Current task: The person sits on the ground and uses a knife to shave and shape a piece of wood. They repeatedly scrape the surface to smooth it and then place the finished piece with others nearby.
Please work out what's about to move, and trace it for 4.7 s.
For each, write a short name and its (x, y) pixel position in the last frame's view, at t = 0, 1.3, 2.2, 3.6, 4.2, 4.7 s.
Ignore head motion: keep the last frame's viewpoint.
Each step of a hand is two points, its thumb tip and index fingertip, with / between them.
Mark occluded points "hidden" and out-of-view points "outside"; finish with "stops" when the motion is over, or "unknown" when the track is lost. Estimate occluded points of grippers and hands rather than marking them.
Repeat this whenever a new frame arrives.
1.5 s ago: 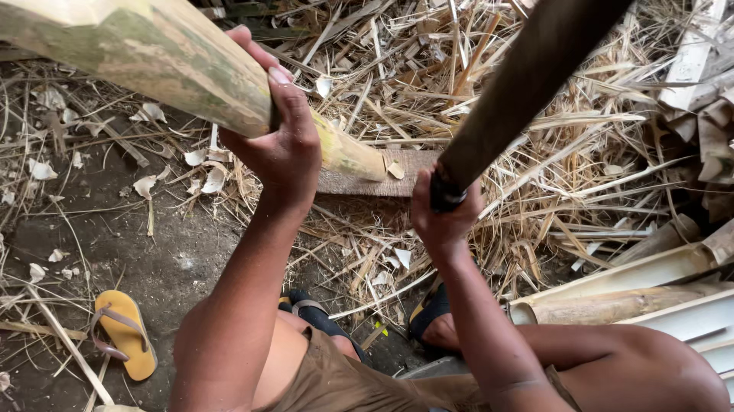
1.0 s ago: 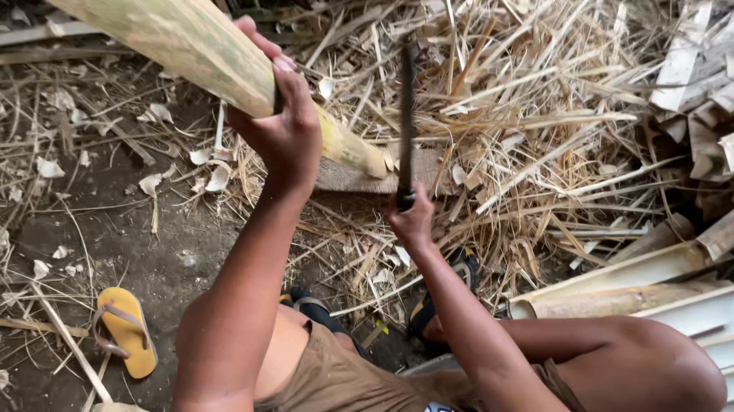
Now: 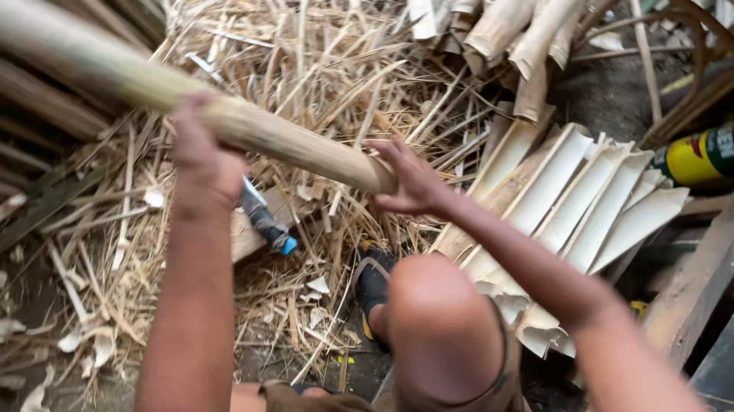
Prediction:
machete with black and blue handle: (259, 212) (259, 212) (350, 169) (278, 195) (267, 228) (256, 259)
tan split bamboo slat with pale inside: hidden (511, 170) (239, 177) (110, 289) outside outside
left hand: (212, 97)/(219, 100) (456, 175)/(452, 174) (265, 162)/(248, 155) (135, 261)/outside outside outside
right hand: (373, 200)/(367, 148) (492, 189)/(508, 173) (355, 197)/(355, 189) (299, 249)/(305, 247) (308, 276)/(307, 262) (302, 311)/(310, 291)

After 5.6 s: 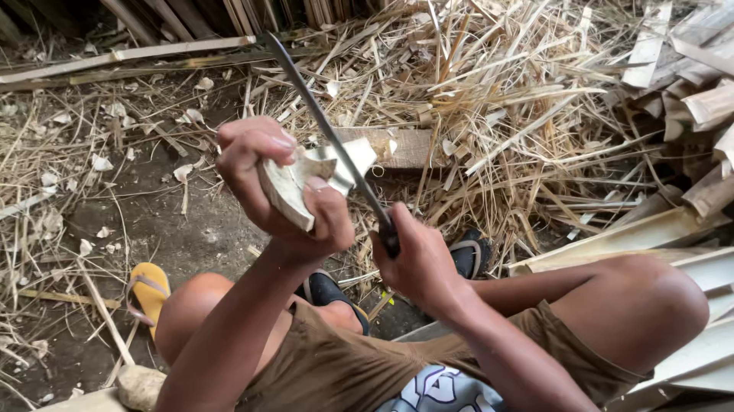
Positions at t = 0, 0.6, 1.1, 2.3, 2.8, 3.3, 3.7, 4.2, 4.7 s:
machete with black and blue handle: (342, 154) (353, 151) (362, 152) (387, 179) (352, 151) (321, 151) (310, 146) (313, 154) (364, 142)
tan split bamboo slat with pale inside: (321, 174) (267, 135) (234, 106) (264, 112) (324, 186) (331, 185) (305, 162) (246, 127) (220, 83)
left hand: (316, 174)/(280, 148) (219, 116)/(173, 76) (165, 63)/(106, 24) (231, 77)/(180, 29) (316, 204)/(289, 179) (316, 200)/(288, 177) (279, 162)/(242, 133) (184, 109)/(140, 54) (161, 55)/(136, 7)
right hand: (378, 234)/(393, 227) (368, 193)/(377, 187) (374, 196)/(380, 187) (391, 211)/(399, 204) (374, 223)/(388, 216) (372, 231)/(386, 223) (364, 220)/(373, 211) (360, 197)/(365, 192) (373, 188)/(378, 182)

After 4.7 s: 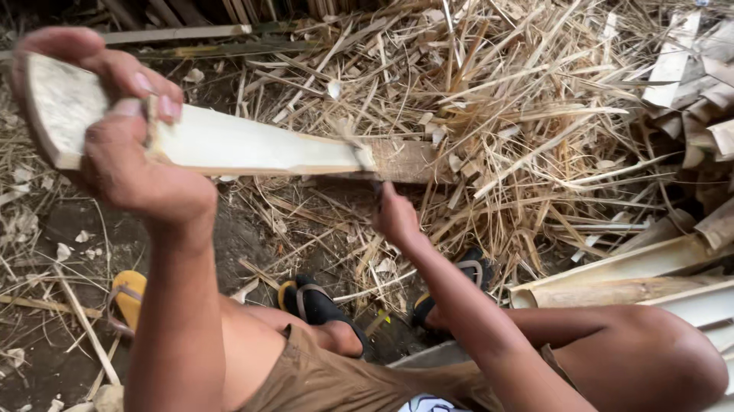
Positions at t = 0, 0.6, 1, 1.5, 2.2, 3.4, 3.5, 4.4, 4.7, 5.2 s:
machete with black and blue handle: (365, 160) (366, 168) (369, 199) (388, 190) (386, 209) (376, 214) (383, 179) (362, 194) (397, 179) (346, 194)
tan split bamboo slat with pale inside: (206, 140) (208, 135) (230, 146) (254, 152) (248, 177) (292, 223) (281, 196) (246, 171) (219, 178) (208, 184)
left hand: (135, 114)/(101, 63) (132, 125)/(102, 66) (162, 124)/(125, 72) (202, 168)/(166, 139) (178, 177)/(161, 125) (210, 230)/(259, 218) (153, 210)/(222, 200) (59, 159)/(175, 169) (21, 162)/(142, 155) (23, 187)/(90, 142)
right hand: (373, 209)/(379, 202) (377, 228)/(384, 222) (376, 233)/(386, 223) (393, 231)/(399, 224) (383, 237)/(394, 233) (391, 249)/(397, 237) (394, 223)/(400, 215) (380, 230)/(386, 218) (405, 221)/(409, 215) (360, 234)/(366, 229)

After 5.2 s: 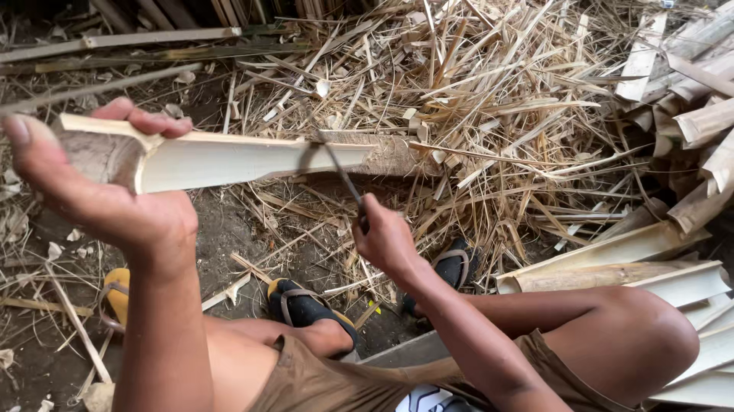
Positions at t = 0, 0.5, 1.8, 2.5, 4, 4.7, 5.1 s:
machete with black and blue handle: (345, 180) (361, 161) (300, 179) (312, 175) (371, 171) (374, 155) (379, 160)
tan split bamboo slat with pale inside: (212, 158) (201, 156) (234, 138) (231, 139) (184, 110) (303, 88) (244, 74)
left hand: (26, 148)/(94, 109) (12, 149)/(100, 121) (163, 101)/(94, 88) (158, 96)/(87, 89) (95, 64)/(38, 44) (323, 89)/(194, 22) (256, 80)/(105, 42)
right hand: (358, 220)/(364, 215) (385, 204)/(394, 197) (335, 253)/(346, 242) (349, 242)/(360, 232) (385, 219)/(391, 210) (372, 224)/(383, 222) (382, 212)/(387, 208)

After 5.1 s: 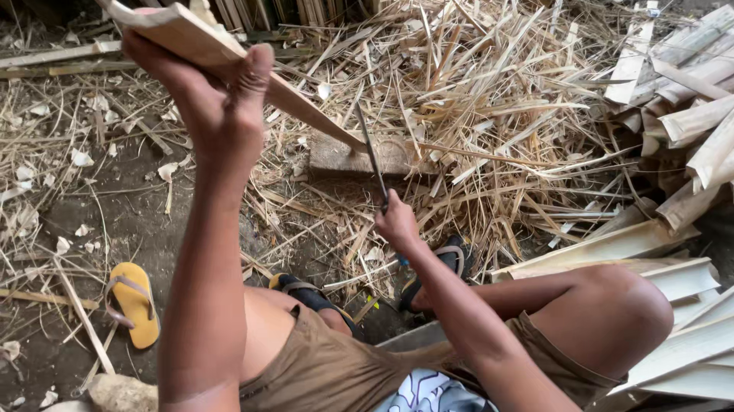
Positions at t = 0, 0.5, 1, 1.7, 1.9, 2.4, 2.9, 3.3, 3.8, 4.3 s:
machete with black and blue handle: (374, 164) (388, 181) (425, 193) (449, 195) (417, 165) (376, 161) (397, 127) (427, 85) (406, 103) (398, 115)
tan split bamboo slat with pale inside: (252, 78) (238, 71) (289, 70) (237, 81) (241, 87) (222, 104) (218, 120) (223, 110) (240, 99) (242, 100)
left hand: (263, 82)/(132, 50) (235, 63)/(102, 30) (289, 54)/(290, 71) (266, 58)/(263, 50) (259, 65)/(258, 57) (251, 84)/(234, 68) (251, 97)/(225, 81) (255, 91)/(236, 76) (284, 86)/(252, 64) (281, 81)/(259, 62)
right hand: (378, 213)/(382, 209) (395, 216)/(399, 211) (418, 226)/(423, 226) (428, 220)/(438, 218) (407, 210)/(416, 200) (379, 202)/(386, 196) (385, 172)/(391, 169) (399, 159)/(405, 153) (395, 168)/(405, 166) (394, 180)/(403, 177)

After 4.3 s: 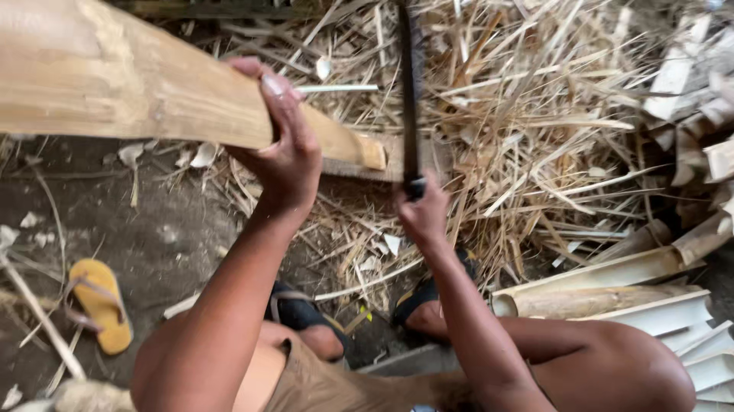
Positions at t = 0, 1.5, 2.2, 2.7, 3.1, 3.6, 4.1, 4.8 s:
machete with black and blue handle: (411, 109) (439, 165) (411, 189) (353, 171) (355, 169) (363, 154) (369, 149) (394, 114)
tan split bamboo slat with pale inside: (229, 103) (341, 178) (260, 151) (248, 203) (238, 196) (213, 182) (214, 146) (319, 115)
left hand: (282, 80)/(254, 55) (381, 177)/(376, 152) (282, 131)/(251, 89) (190, 197)/(139, 162) (178, 197)/(120, 155) (156, 186)/(80, 144) (162, 128)/(89, 68) (310, 50)/outside
right hand: (399, 182)/(409, 179) (421, 240)/(430, 236) (407, 241)/(416, 236) (369, 243)/(375, 234) (372, 231)/(379, 221) (373, 205)/(378, 199) (383, 199)/(387, 190) (381, 194)/(390, 189)

